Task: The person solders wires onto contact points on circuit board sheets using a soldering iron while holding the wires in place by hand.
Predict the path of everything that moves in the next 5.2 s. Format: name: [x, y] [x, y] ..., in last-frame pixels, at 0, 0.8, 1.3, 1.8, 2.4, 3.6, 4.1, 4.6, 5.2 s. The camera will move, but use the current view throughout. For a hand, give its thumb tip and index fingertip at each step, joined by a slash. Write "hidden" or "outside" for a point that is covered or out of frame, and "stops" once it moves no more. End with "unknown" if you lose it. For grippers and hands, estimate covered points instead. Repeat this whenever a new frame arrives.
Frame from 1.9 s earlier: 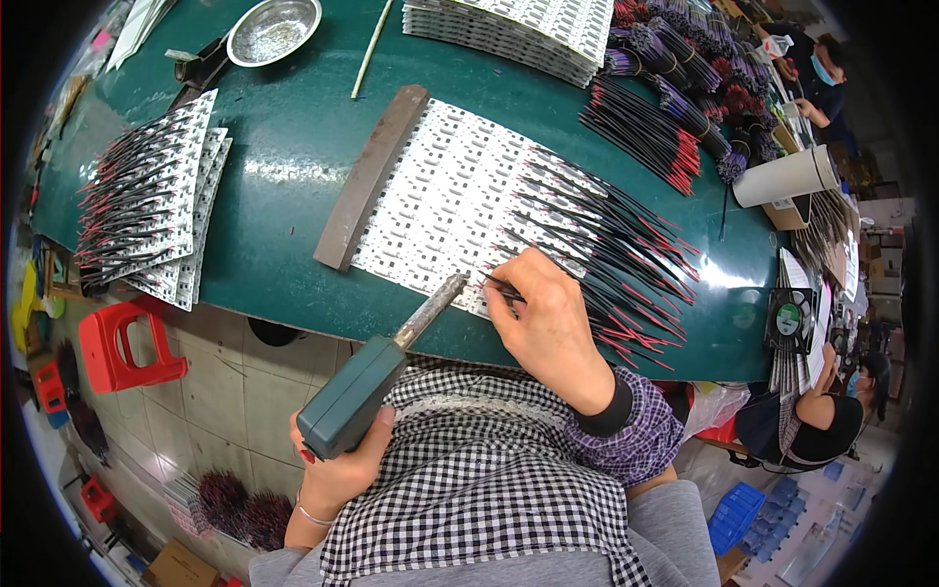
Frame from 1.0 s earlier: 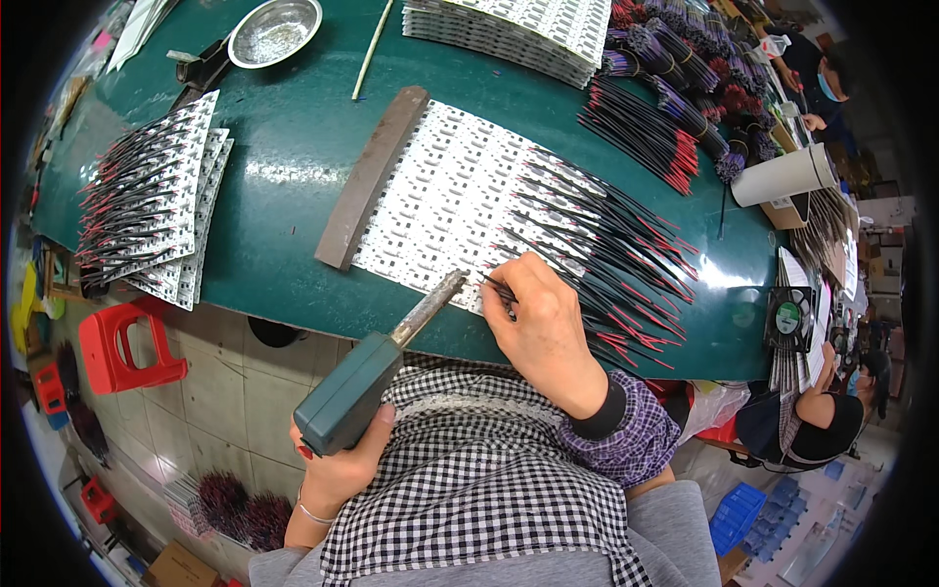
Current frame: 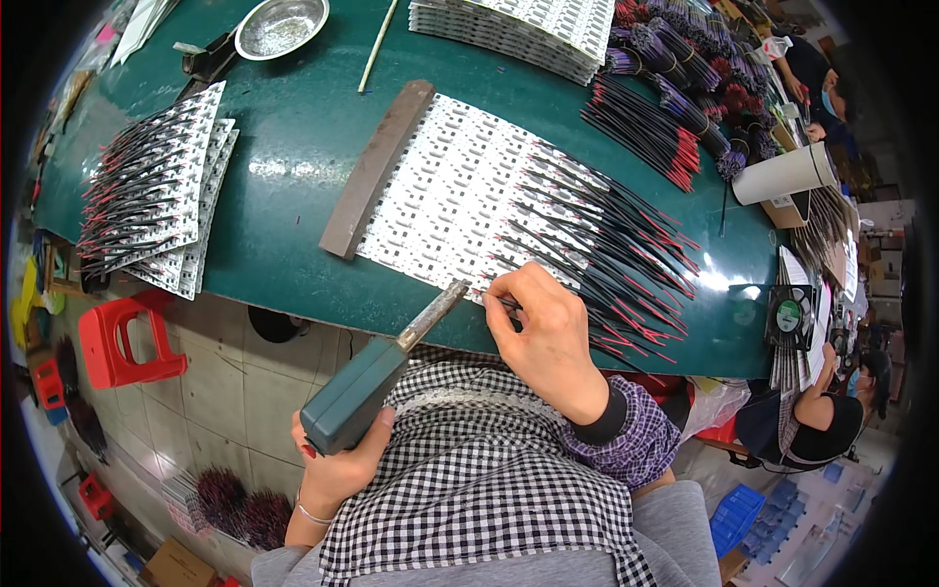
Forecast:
green soldering gun: [371, 376] [370, 382] [359, 384] [315, 373] [345, 373] [339, 278] [356, 276] [326, 289] [336, 374]
single black wire with red ends: hidden hidden hidden hidden [546, 319] [520, 350] [528, 344] [518, 315] [540, 320]
left hand: [389, 412]/[377, 402] [387, 419]/[376, 405] [381, 424]/[370, 409] [349, 414]/[327, 379] [370, 419]/[349, 385] [387, 343]/[369, 291] [413, 341]/[385, 285] [404, 353]/[380, 300] [369, 417]/[344, 379]
right hand: [496, 298]/[501, 297] [492, 299]/[500, 298] [493, 300]/[500, 297] [482, 296]/[459, 243] [467, 284]/[469, 282] [440, 355]/[436, 357] [446, 343]/[440, 348] [438, 346]/[427, 347] [470, 292]/[469, 287]

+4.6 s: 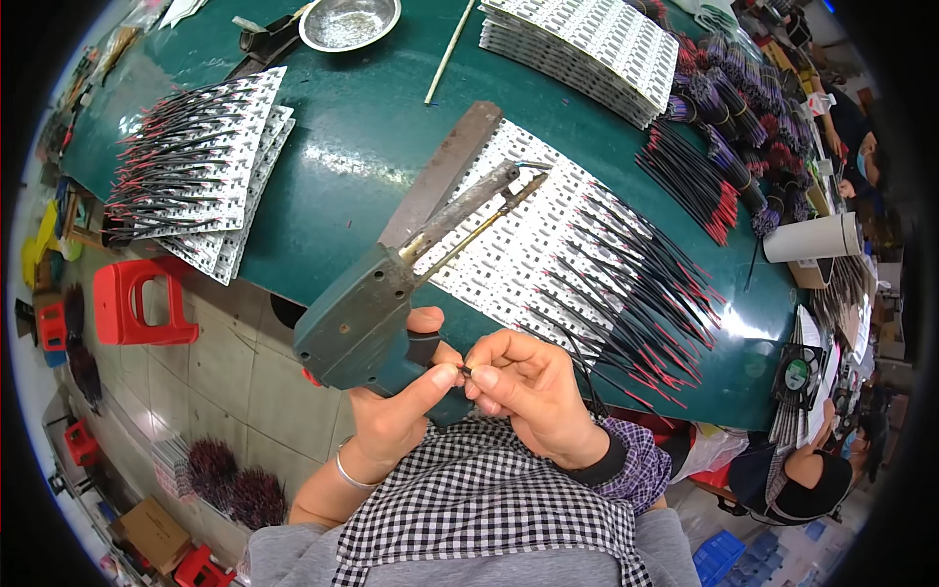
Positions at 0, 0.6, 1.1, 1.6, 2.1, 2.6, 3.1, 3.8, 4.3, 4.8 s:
green soldering gun: [376, 301] [366, 380] [382, 390] [375, 396] [382, 394] [346, 377] [368, 400] [350, 399] [338, 377] [324, 327]
left hand: [444, 372]/[427, 319] [393, 425]/[374, 385] [397, 424]/[387, 399] [391, 429]/[379, 405] [393, 428]/[383, 405] [374, 417]/[360, 377] [387, 429]/[376, 406] [377, 432]/[364, 402] [376, 411]/[359, 376] [349, 360]/[319, 315]
right hand: [480, 371]/[468, 371] [510, 319]/[511, 315] [510, 316]/[511, 314] [508, 317]/[510, 316] [506, 319]/[507, 312] [503, 322]/[503, 316] [500, 313]/[509, 317] [502, 315]/[508, 318] [508, 310]/[511, 309] [575, 362]/[567, 342]

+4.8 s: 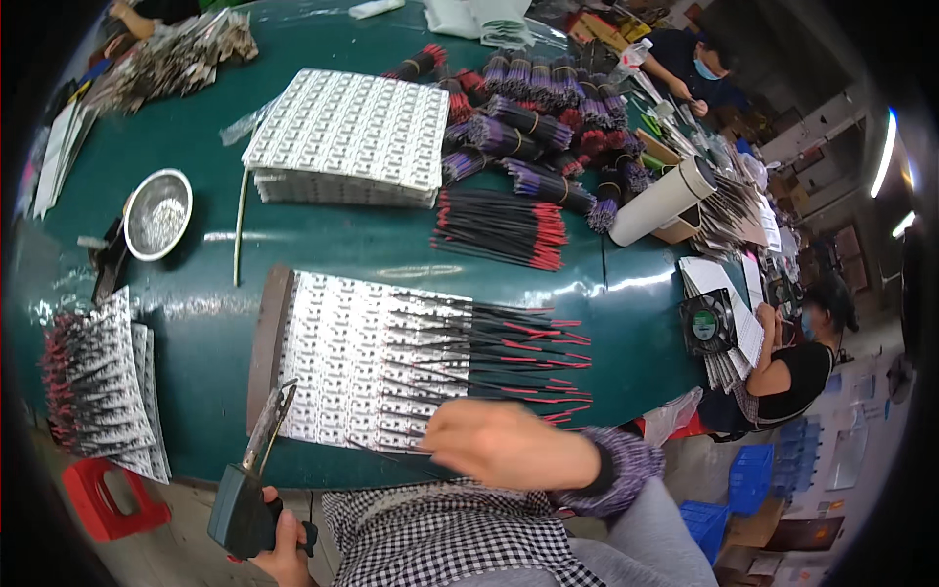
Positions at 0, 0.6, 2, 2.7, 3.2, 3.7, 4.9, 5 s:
green soldering gun: [249, 492] hidden [236, 425] [259, 400] [302, 371] [313, 370] [289, 387] [287, 391]
bunch of black wires with red ends: [496, 242] [507, 233] [472, 309] [453, 301] [450, 303] [449, 302] [457, 304] [458, 308]
left hand: [279, 510]/[242, 483] [277, 467]/[261, 453] [284, 452]/[249, 417] [294, 423]/[270, 405] [324, 407]/[306, 396] [328, 404]/[317, 391] [313, 426]/[292, 399] [312, 430]/[290, 400]
right hand: [442, 458]/[427, 445] [466, 228]/[465, 210] [391, 284]/[394, 267] [385, 294]/[391, 282] [384, 296]/[396, 284] [385, 296]/[395, 284] [394, 301]/[395, 282] [406, 305]/[398, 279]

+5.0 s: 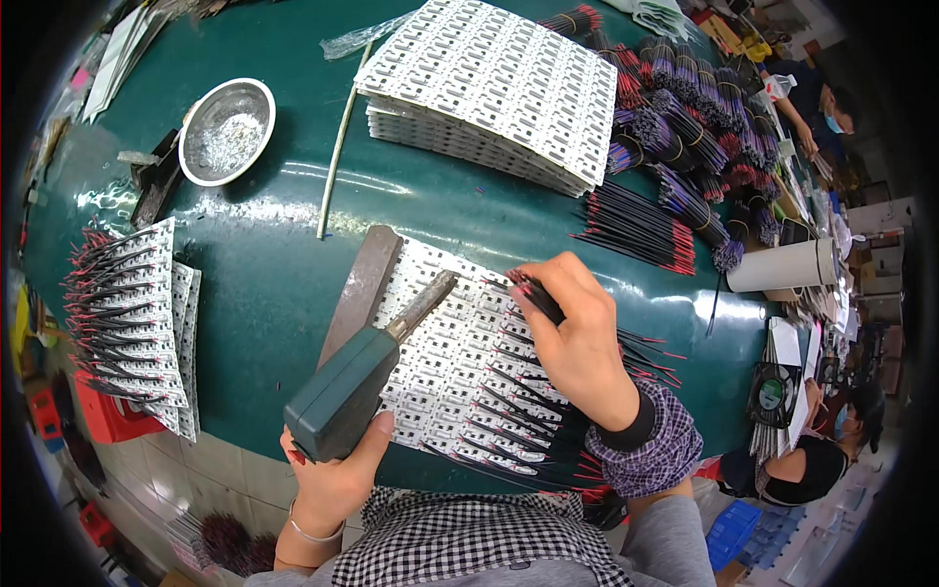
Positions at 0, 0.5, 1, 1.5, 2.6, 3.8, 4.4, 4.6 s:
green soldering gun: [359, 373] [379, 375] [391, 376] [386, 380] [366, 394] [382, 400] [353, 406] [353, 405]
bunch of black wires with red ends: [578, 323] [562, 326] [560, 324] [559, 320] [556, 338] [554, 334] [568, 341] [565, 351]
left hand: [381, 421]/[362, 385] [393, 427]/[377, 385] [406, 419]/[393, 404] [401, 425]/[392, 419] [382, 439]/[366, 403] [395, 438]/[385, 425] [370, 450]/[353, 416] [369, 447]/[352, 416]
right hand: [525, 307]/[525, 277] [497, 306]/[506, 292] [495, 310]/[501, 292] [497, 303]/[504, 287] [496, 328]/[499, 309] [494, 326]/[499, 304] [509, 329]/[508, 301] [507, 343]/[506, 311]

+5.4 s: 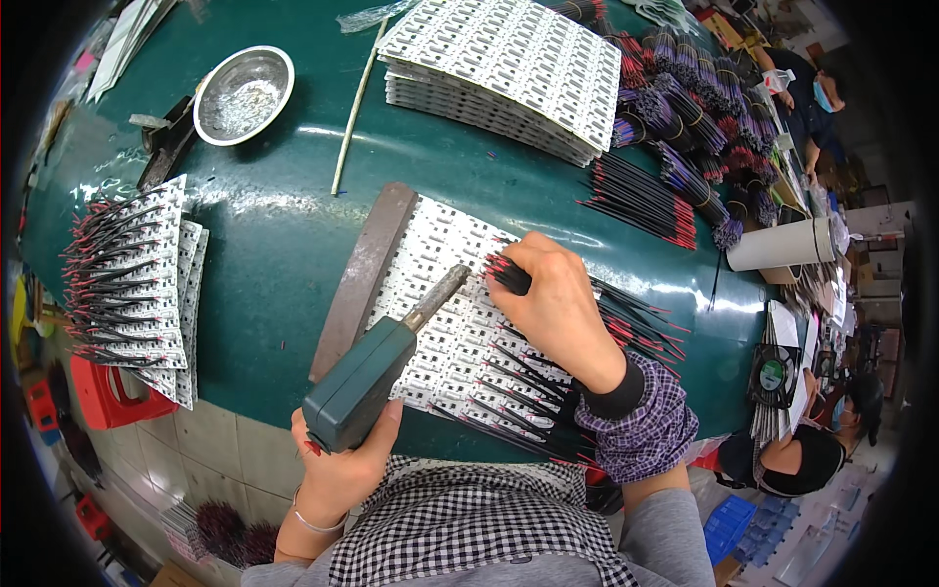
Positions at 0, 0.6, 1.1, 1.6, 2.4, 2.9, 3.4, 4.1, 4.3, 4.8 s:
green soldering gun: [376, 362] [370, 367] [383, 368] [382, 373] [382, 382] [376, 368] [392, 361] [88, 392] [174, 194] [329, 378]
bunch of black wires with red ends: [560, 299] [558, 311] [557, 311] [556, 314] [556, 311] [564, 306] [558, 297] [586, 299] [610, 335] [554, 333]
left hand: [392, 411]/[382, 384] [388, 416]/[372, 380] [399, 409]/[385, 401] [399, 417]/[383, 411] [395, 423]/[385, 406] [393, 414]/[377, 378] [405, 400]/[394, 393] [167, 393]/[113, 349] [207, 234]/[186, 228] [362, 425]/[335, 383]
right hand: [499, 289]/[508, 272] [498, 301]/[501, 277] [499, 302]/[501, 278] [497, 306]/[499, 280] [496, 303]/[501, 282] [502, 276]/[513, 262] [495, 273]/[513, 267] [527, 273]/[531, 255] [549, 304]/[554, 277] [492, 307]/[502, 293]

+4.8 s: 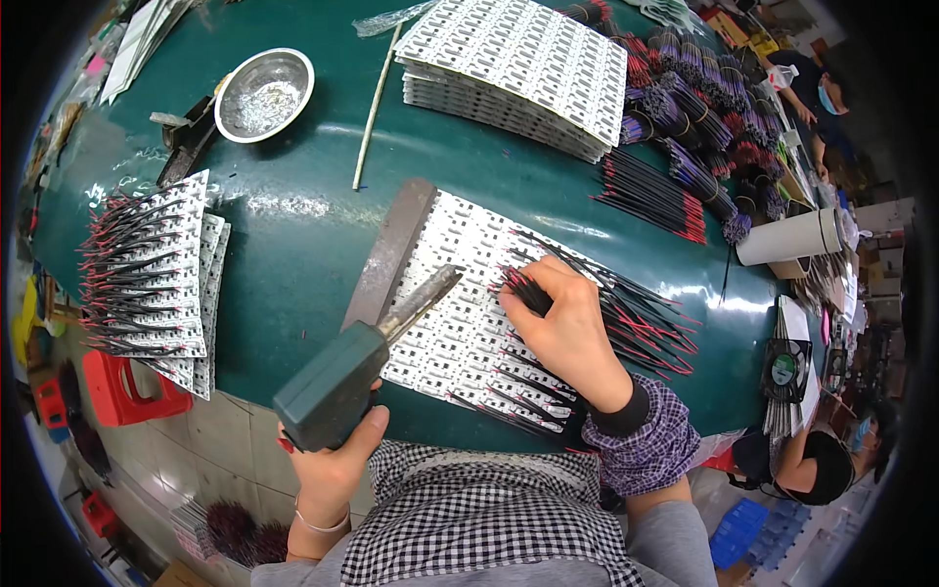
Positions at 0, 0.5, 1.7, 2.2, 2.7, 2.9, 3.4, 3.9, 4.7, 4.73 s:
green soldering gun: [349, 367] [373, 378] [382, 388] [393, 385] [384, 388] [391, 388] [365, 397] [361, 400] [380, 402] [381, 402]
bunch of black wires with red ends: [569, 323] [569, 332] [562, 328] [561, 329] [561, 326] [561, 325] [565, 334] [560, 349] stops
left hand: [382, 414]/[355, 372] [397, 423]/[372, 380] [402, 425]/[390, 413] [406, 421]/[394, 405] [403, 425]/[391, 413] [403, 425]/[391, 410] [387, 436]/[369, 403] [379, 441]/[359, 402] [399, 440]/[387, 428] [399, 440]/[387, 429]
right hand: [509, 298]/[518, 285] [506, 308]/[515, 292] [508, 303]/[517, 296] [504, 305]/[515, 299] [505, 304]/[517, 296] [504, 304]/[518, 296] [508, 307]/[518, 296] [501, 327]/[507, 308] stops

